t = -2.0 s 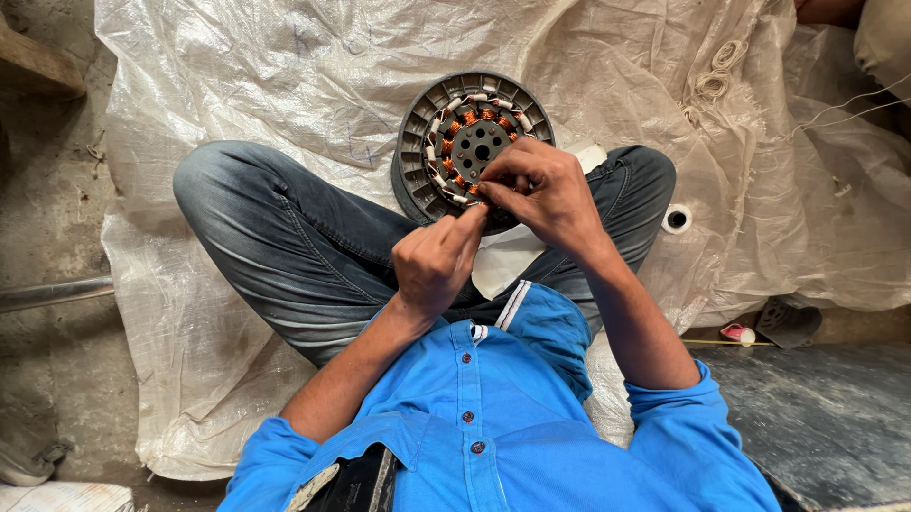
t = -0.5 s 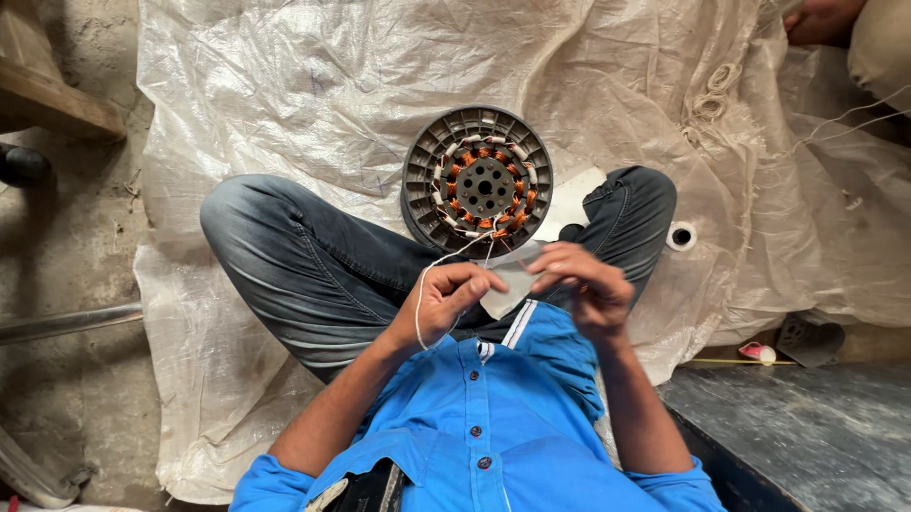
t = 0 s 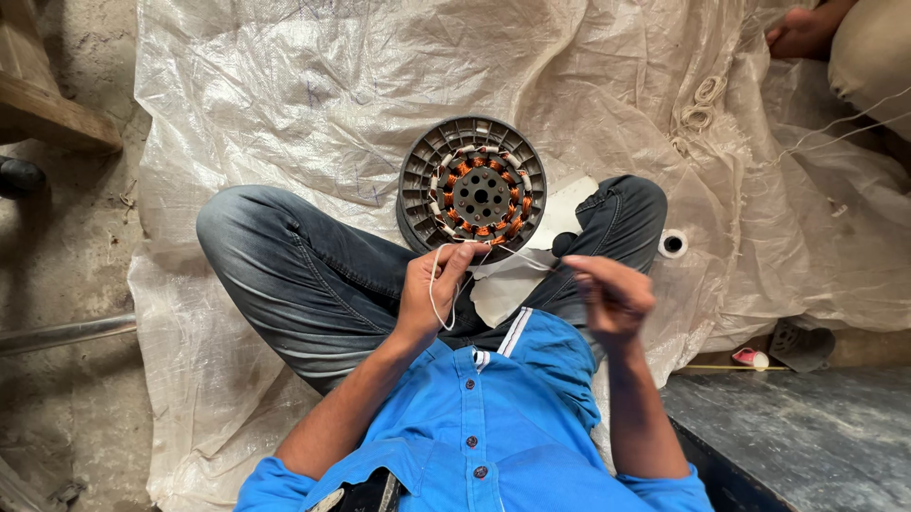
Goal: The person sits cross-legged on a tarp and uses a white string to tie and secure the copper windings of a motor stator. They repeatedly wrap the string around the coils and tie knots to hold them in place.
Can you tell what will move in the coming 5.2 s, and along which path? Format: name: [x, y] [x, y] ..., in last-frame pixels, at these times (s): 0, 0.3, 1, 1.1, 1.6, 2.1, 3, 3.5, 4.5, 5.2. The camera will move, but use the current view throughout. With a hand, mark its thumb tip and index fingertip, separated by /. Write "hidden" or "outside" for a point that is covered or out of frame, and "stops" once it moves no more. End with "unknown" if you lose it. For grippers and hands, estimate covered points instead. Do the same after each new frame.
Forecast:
white string: [438, 259] [438, 247] [438, 211] [433, 197] [447, 163] [442, 166] [446, 166] [447, 174] [610, 267] [503, 283]
left hand: [468, 247]/[488, 252] [454, 243]/[492, 272] [464, 190]/[475, 213] [454, 178]/[453, 194] [465, 249]/[458, 230] [458, 251]/[461, 231] [475, 252]/[485, 231] [483, 249]/[483, 227] [484, 253]/[481, 237] [478, 252]/[478, 234]
right hand: [579, 270]/[572, 259] [578, 255]/[609, 222] [499, 269]/[502, 261] [499, 267]/[501, 261] [494, 257]/[499, 249] [478, 219]/[475, 208] [469, 198]/[479, 191] [492, 217]/[501, 197] [734, 247]/[763, 240] [497, 287]/[494, 282]

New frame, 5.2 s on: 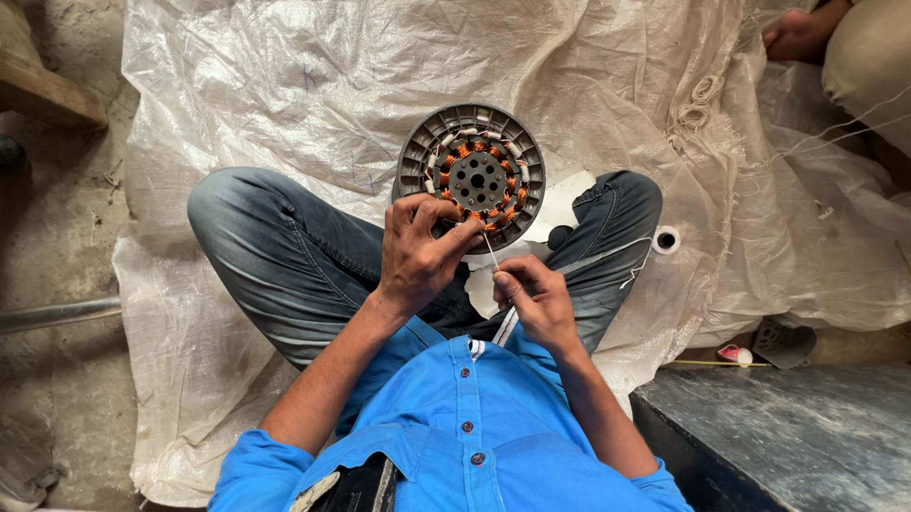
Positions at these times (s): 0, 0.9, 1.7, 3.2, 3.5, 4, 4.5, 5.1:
white string: [501, 273] [547, 281] [522, 302] [510, 316] [536, 309] [595, 305] [543, 326] [468, 254]
left hand: [478, 240]/[479, 222] [474, 232]/[473, 225] [474, 237]/[475, 223] [475, 240]/[481, 223] [511, 323]/[518, 309] [516, 321]/[517, 309] [507, 314]/[504, 286] [485, 293]/[484, 285]
right hand: [495, 277]/[492, 272] [487, 284]/[480, 276] [485, 291]/[471, 281] [472, 307]/[461, 293] [584, 307]/[574, 297] [805, 278]/[812, 263] [635, 276]/[624, 272] [504, 289]/[509, 257]

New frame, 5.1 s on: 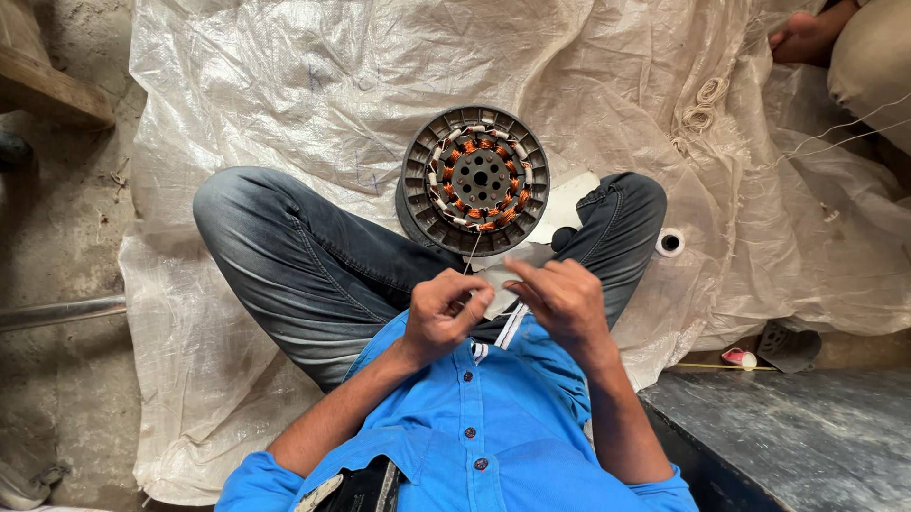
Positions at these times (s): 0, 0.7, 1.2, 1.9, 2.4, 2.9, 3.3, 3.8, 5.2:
white string: [471, 256] [472, 255] [480, 254] [479, 250] [485, 250] [477, 238] [473, 240] [462, 286] [460, 280]
left hand: [489, 295]/[488, 287] [505, 299]/[503, 282] [494, 298]/[497, 294] [487, 289]/[490, 285] [496, 291]/[494, 288] [480, 259]/[478, 240] [490, 261]/[493, 250] [509, 315]/[513, 303] [470, 315]/[497, 293]
right hand: [508, 290]/[512, 259] [517, 291]/[515, 277] [525, 288]/[528, 277] [537, 232]/[545, 226] [516, 204]/[521, 196] [489, 200]/[493, 189] [491, 205]/[499, 183] [447, 426]/[406, 406] [539, 287]/[539, 278]

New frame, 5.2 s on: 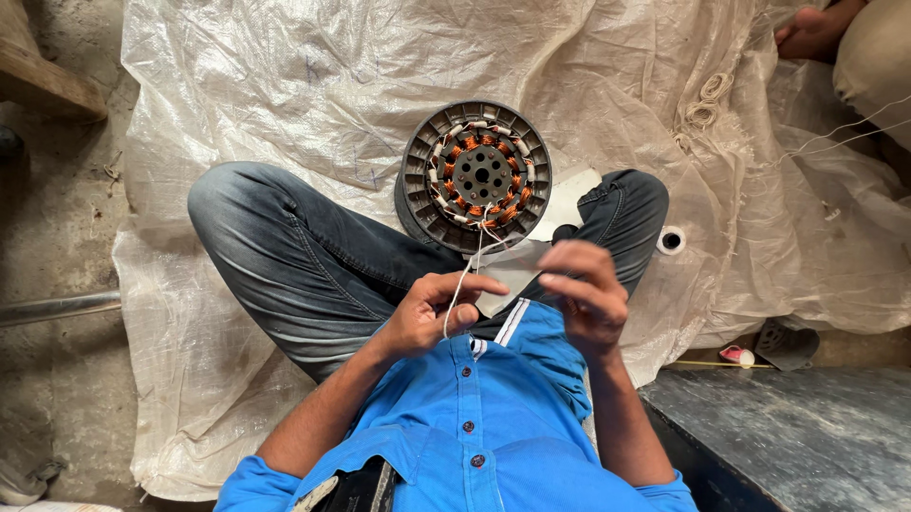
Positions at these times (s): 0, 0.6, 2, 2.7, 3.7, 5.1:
white string: [461, 280] [444, 256] [451, 198] [431, 180] [453, 185] [480, 208]
left hand: [471, 317]/[498, 294] [441, 293]/[487, 292] [443, 148]/[431, 140] [449, 263]/[451, 257] [477, 267]/[487, 238] [469, 241]/[483, 218]
right hand: [542, 289]/[541, 281] [650, 292]/[637, 282] [488, 260]/[493, 252] [478, 214]/[479, 204] [473, 177]/[483, 174] [490, 285]/[495, 279]

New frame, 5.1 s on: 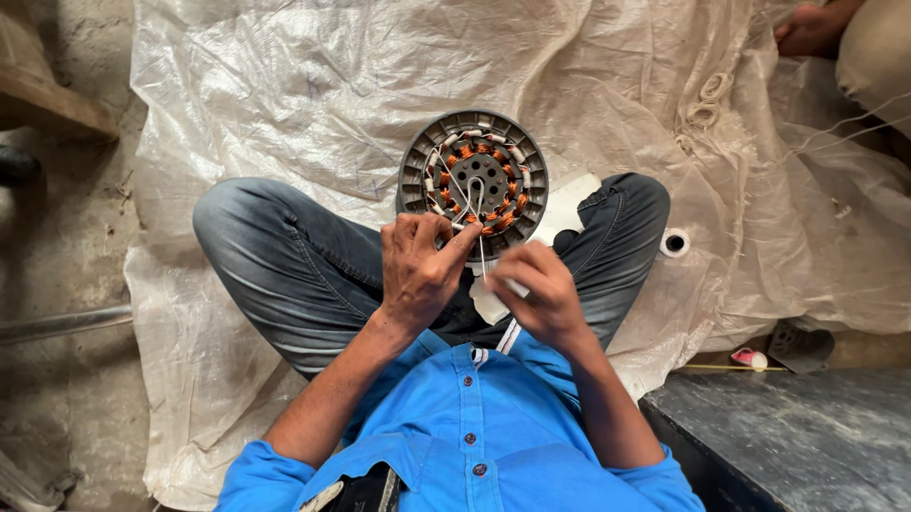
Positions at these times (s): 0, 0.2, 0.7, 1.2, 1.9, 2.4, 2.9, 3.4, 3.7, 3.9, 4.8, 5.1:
white string: [477, 213] [513, 329] [488, 240] [489, 280] [492, 279] [504, 285] [557, 327] [617, 295] [623, 302] [562, 284] [476, 255] [480, 254]
left hand: [467, 246]/[480, 223] [469, 245]/[478, 223] [467, 244]/[479, 221] [469, 240]/[479, 221] [484, 239]/[478, 227] [475, 262]/[497, 245] [532, 340]/[531, 327] [518, 316]/[514, 309] [516, 312]/[514, 297] [513, 306]/[511, 286] [501, 298]/[502, 287] [488, 285]/[498, 281]
right hand: [489, 289]/[494, 283] [553, 360]/[555, 345] [482, 258]/[498, 244] [518, 359]/[518, 356] [527, 349]/[523, 356] [539, 367]/[543, 369] [619, 325]/[612, 324] [807, 270]/[799, 266] [908, 283]/[910, 275] [659, 257]/[667, 245] [521, 291]/[527, 279] [516, 296]/[521, 288]

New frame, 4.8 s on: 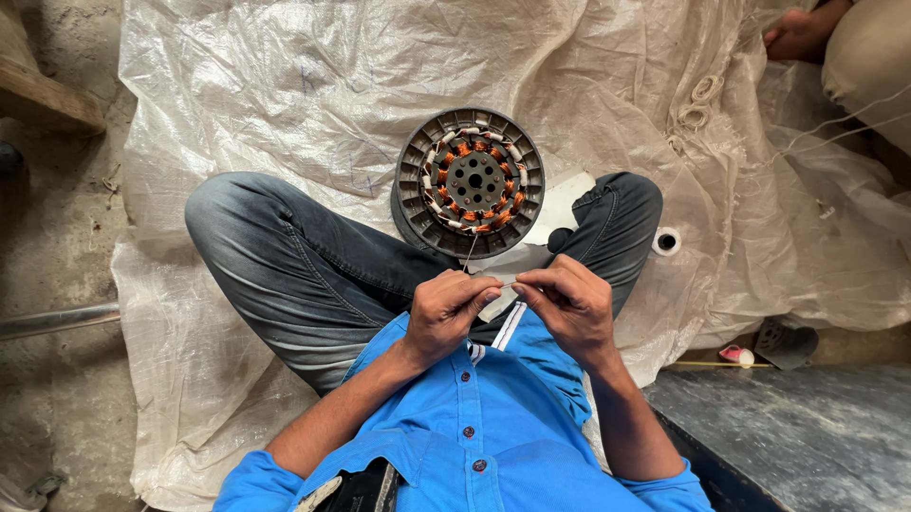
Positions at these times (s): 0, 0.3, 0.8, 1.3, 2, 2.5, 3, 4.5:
white string: [471, 253] [475, 252] [480, 251] [484, 255] [482, 257] [469, 245] [465, 251] [474, 219]
left hand: [496, 296]/[497, 285] [483, 283]/[494, 279] [471, 275]/[487, 275] [481, 291]/[493, 289] [462, 288]/[469, 287] [483, 277]/[482, 268] [484, 277]/[485, 267] [479, 235]/[479, 218]
right hand: [517, 289]/[522, 277] [511, 293]/[516, 286] [509, 270]/[516, 259] [513, 275]/[521, 264] [509, 299]/[519, 290] [509, 203]/[516, 201] [503, 193]/[506, 188] [488, 194]/[494, 188]

